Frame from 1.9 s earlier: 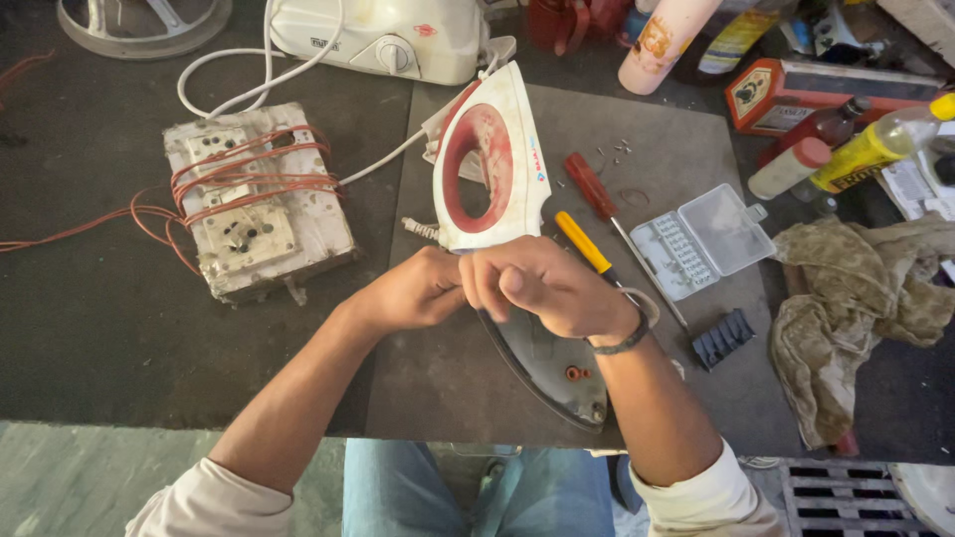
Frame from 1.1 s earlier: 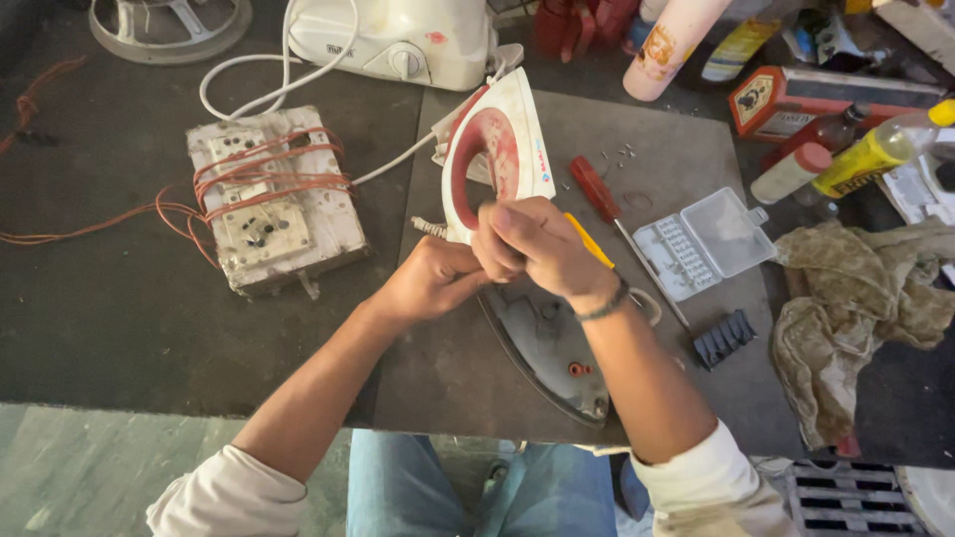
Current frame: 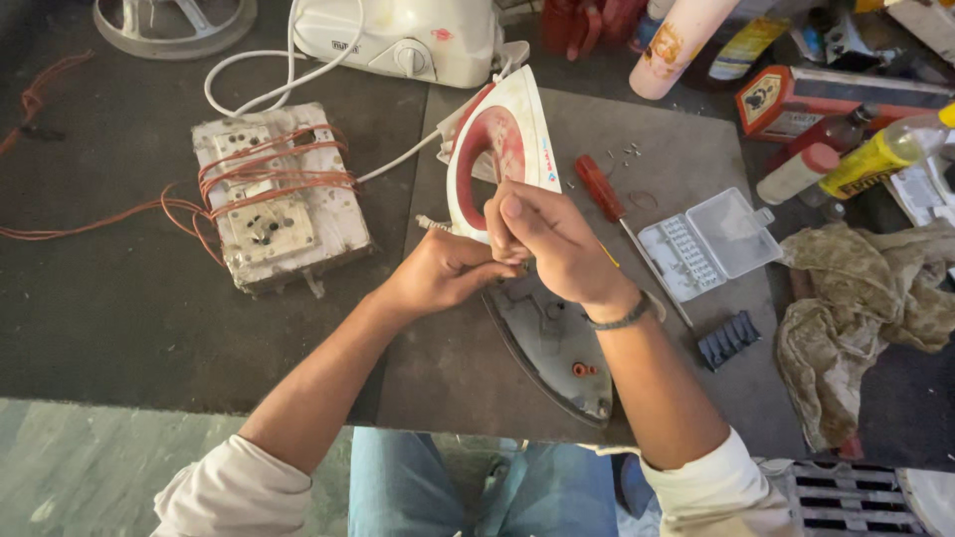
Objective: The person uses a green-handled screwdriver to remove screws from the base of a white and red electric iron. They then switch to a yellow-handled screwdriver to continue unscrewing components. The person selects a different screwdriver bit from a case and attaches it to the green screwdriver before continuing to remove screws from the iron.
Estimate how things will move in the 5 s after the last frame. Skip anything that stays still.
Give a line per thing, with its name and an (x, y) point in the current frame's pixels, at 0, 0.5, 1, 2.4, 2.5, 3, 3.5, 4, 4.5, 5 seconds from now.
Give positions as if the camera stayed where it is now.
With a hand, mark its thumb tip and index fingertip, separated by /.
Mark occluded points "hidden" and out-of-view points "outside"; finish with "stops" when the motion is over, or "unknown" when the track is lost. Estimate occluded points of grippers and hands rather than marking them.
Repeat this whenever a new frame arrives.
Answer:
right hand: (512, 202)/(513, 244) (517, 198)/(509, 247) (524, 188)/(524, 249) (521, 261)/(547, 235) (504, 243)/(524, 237) (507, 203)/(526, 265) (514, 203)/(521, 232) (517, 252)/(560, 277) (499, 191)/(509, 246) (532, 203)/(531, 243)

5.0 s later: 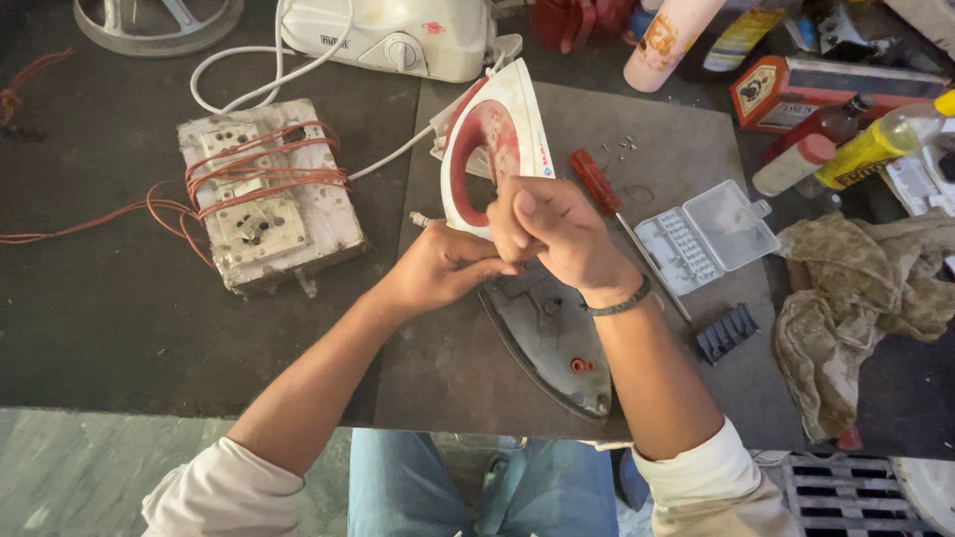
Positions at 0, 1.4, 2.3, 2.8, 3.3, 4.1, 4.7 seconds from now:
right hand: (529, 199)/(527, 239) (507, 229)/(490, 239) (497, 227)/(478, 225) (510, 224)/(472, 215) (526, 216)/(521, 263) (552, 180)/(537, 220) (547, 228)/(578, 254)

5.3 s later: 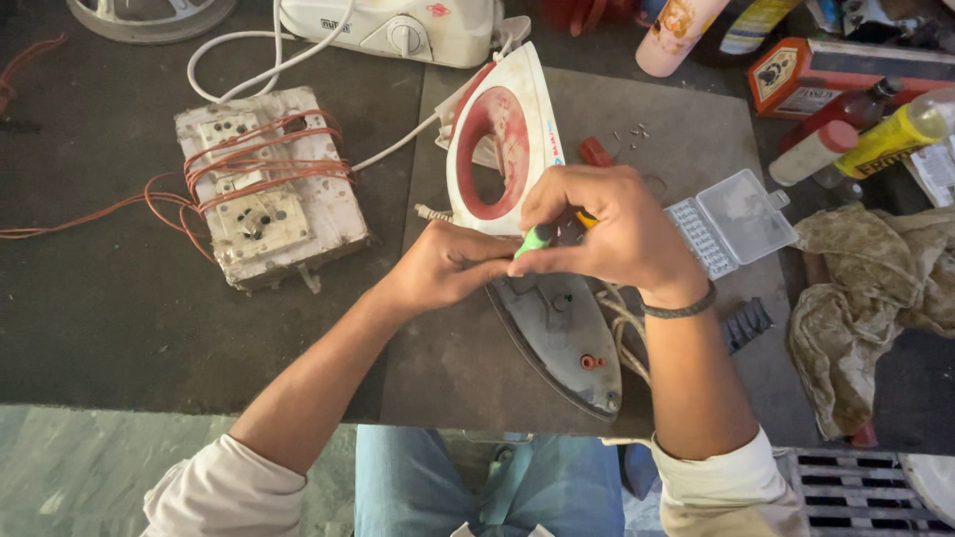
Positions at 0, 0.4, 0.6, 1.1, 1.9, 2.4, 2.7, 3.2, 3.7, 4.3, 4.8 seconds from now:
green-handled screwdriver: (531, 245) (534, 246) (531, 243) (538, 246) (529, 224) (530, 233) (536, 233) (527, 230) (525, 236) (526, 248) (532, 234)
right hand: (515, 270)/(539, 229) (543, 255)/(518, 237) (539, 257)/(510, 234) (523, 273)/(545, 234) (500, 218)/(545, 198) (503, 232)/(556, 221) (517, 252)/(535, 230) (516, 251)/(519, 209) (517, 232)/(544, 211) (535, 252)/(513, 229) (521, 250)/(532, 216)

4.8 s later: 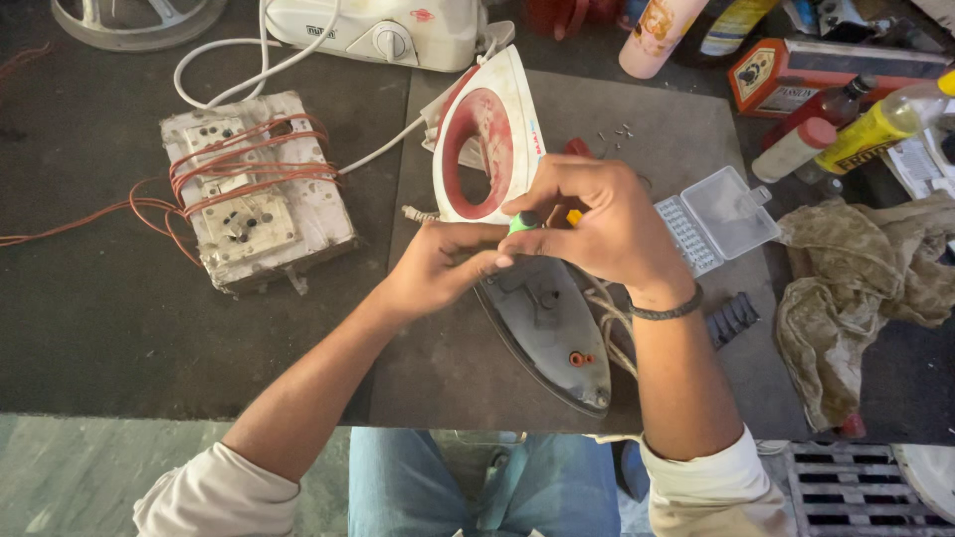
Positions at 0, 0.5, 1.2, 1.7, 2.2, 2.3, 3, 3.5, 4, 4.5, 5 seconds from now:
left hand: (507, 265)/(519, 242) (504, 262)/(512, 237) (508, 277)/(512, 268) (514, 277)/(522, 259) (510, 270)/(524, 248) (511, 267)/(520, 246) (509, 270)/(525, 257) (509, 265)/(531, 258) (507, 256)/(531, 251) (508, 270)/(529, 260) (506, 281)/(524, 266)
right hand: (508, 247)/(518, 214) (509, 241)/(483, 204) (522, 263)/(495, 244) (525, 266)/(514, 239) (529, 256)/(507, 200) (519, 243)/(525, 209) (521, 261)/(550, 224) (520, 263)/(558, 224) (512, 246)/(550, 209) (507, 246)/(552, 209) (511, 267)/(551, 237)

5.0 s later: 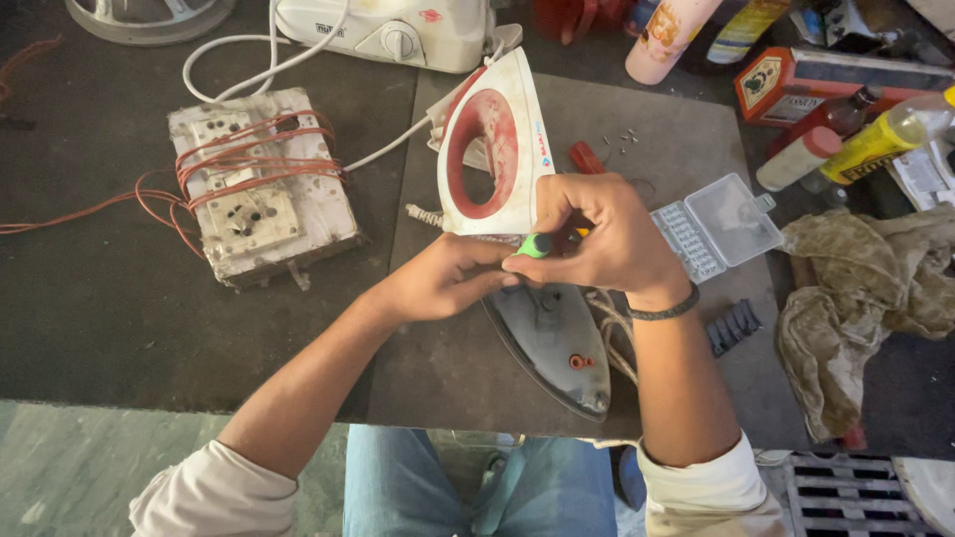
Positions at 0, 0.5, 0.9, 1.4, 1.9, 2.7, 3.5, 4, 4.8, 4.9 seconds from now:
green-handled screwdriver: (530, 249) (520, 252) (521, 242) (516, 249) (514, 251) (515, 241) (515, 256) (517, 253) (597, 177) (586, 178)
left hand: (510, 284)/(529, 268) (511, 282)/(518, 265) (515, 278)/(514, 254) (508, 274)/(513, 264) (511, 275)/(517, 257) (512, 271)/(512, 256) (513, 285)/(515, 262) (514, 286)/(509, 263) (482, 291)/(497, 271) (480, 286)/(486, 278)
right hand: (516, 270)/(558, 240) (527, 269)/(521, 242) (523, 253)/(525, 209) (530, 253)/(504, 234) (538, 254)/(513, 236) (525, 257)/(498, 216) (524, 277)/(500, 244) (530, 270)/(505, 238) (634, 145)/(599, 123) (613, 141)/(581, 128)

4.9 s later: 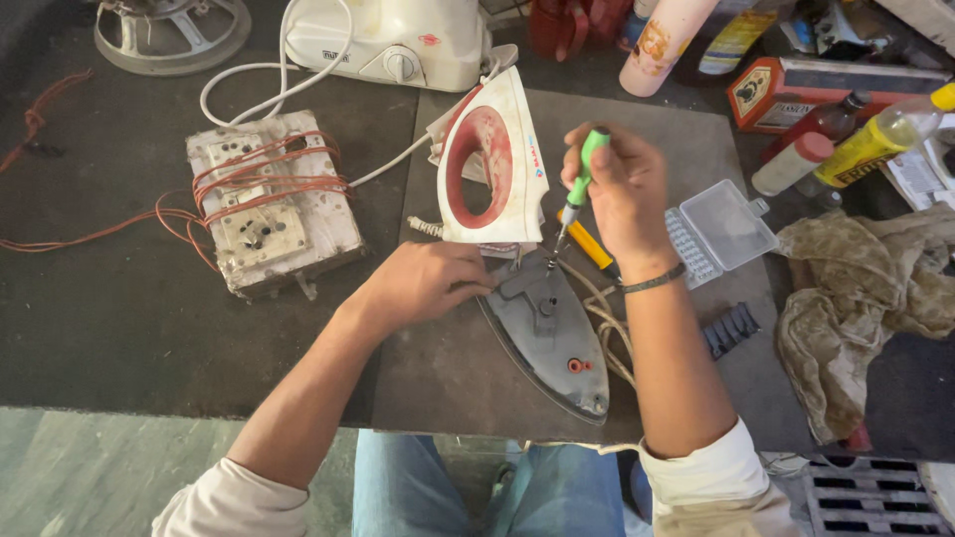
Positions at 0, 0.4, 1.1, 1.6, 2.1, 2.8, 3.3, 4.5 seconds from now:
right hand: (602, 153)/(574, 142) (589, 155)/(559, 148) (582, 154)/(554, 154) (577, 152)/(549, 155) (581, 149)/(552, 153) (593, 143)/(564, 145) (601, 141)/(570, 144) (605, 139)/(573, 144)

